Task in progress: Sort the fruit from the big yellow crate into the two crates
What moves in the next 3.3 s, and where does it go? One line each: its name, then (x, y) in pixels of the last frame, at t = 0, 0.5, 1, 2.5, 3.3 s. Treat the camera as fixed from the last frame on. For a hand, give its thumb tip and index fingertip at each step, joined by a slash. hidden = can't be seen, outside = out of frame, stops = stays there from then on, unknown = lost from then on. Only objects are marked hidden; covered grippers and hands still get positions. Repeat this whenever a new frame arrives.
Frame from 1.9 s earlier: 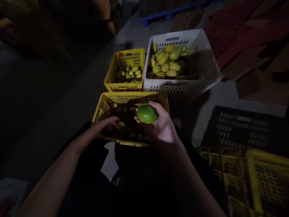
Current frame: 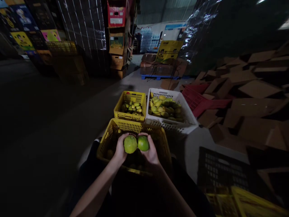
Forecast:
dark green lemon: (143, 143) (141, 134) (132, 133) (130, 138) (131, 132)
large light green lemon: (131, 144) (133, 144) (130, 149) (143, 139) (147, 135)
left hand: (129, 134)/(131, 135) (129, 136)/(131, 134) (133, 135)/(132, 133) (127, 128)/(134, 139) (135, 139)/(129, 127)
right hand: (148, 135)/(142, 135) (142, 138)/(143, 129) (127, 154)/(130, 139) (149, 132)/(139, 142) (141, 137)/(150, 130)

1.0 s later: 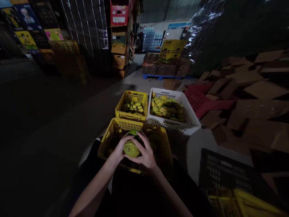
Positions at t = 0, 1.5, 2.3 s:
dark green lemon: (134, 133) (131, 138) (133, 132)
large light green lemon: (131, 149) (145, 139) (149, 136)
left hand: (134, 135)/(133, 133) (128, 128)/(136, 139) (137, 139)/(131, 127)
right hand: (128, 154)/(131, 139) (151, 132)/(140, 142) (142, 137)/(152, 131)

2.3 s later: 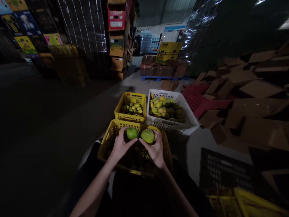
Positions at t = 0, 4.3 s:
left hand: (136, 140)/(130, 128) (119, 138)/(120, 140)
right hand: (141, 138)/(150, 131) (156, 133)/(155, 133)

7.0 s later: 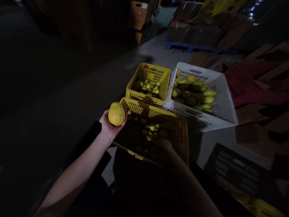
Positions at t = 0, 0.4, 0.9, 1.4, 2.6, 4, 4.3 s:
large yellow lemon: (116, 114) (123, 117) (145, 129) (146, 128) (150, 126) (162, 146) (192, 138)
long bumpy yellow lemon: hidden (153, 116) (166, 141) hidden (163, 134) (158, 125) (162, 126)
left hand: (112, 109)/(117, 104) (118, 112)/(124, 106) (142, 119)/(147, 116) (144, 119)/(150, 117) (144, 120)/(149, 117) (159, 122)/(160, 121) (170, 143)/(163, 115)

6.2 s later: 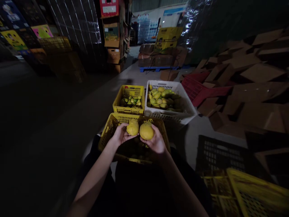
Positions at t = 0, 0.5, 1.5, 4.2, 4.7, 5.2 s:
left hand: (129, 124)/(135, 125) (126, 121)/(135, 124) (124, 123)/(130, 118) (117, 153)/(115, 150) unknown
right hand: (151, 124)/(145, 126) (153, 124)/(145, 126) (152, 128)/(147, 124) (154, 130)/(154, 125) (170, 129)/(171, 130) (165, 131)/(165, 131)

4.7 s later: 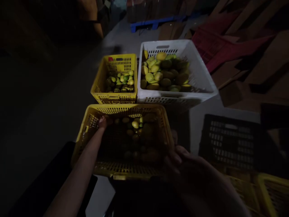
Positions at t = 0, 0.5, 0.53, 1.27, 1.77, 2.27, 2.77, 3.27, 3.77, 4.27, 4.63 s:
large golden yellow lemon: hidden (113, 140) (113, 142) (162, 152) (170, 158) (155, 153) (144, 180) (123, 165) (123, 162) (124, 163) (120, 167)
small green-yellow lemon: hidden hidden hidden hidden hidden (117, 127) (83, 149) (96, 157) (90, 161) (98, 153) (99, 159)
right hand: (187, 155)/(188, 153) (175, 164)/(174, 162) (175, 165)/(174, 162) (173, 142)/(157, 142) (177, 145)/(167, 144) (165, 149)/(152, 142) (144, 193)/(146, 155) (117, 188)/(140, 151) (126, 186)/(133, 146) (140, 175)/(135, 150) (117, 177)/(118, 150)

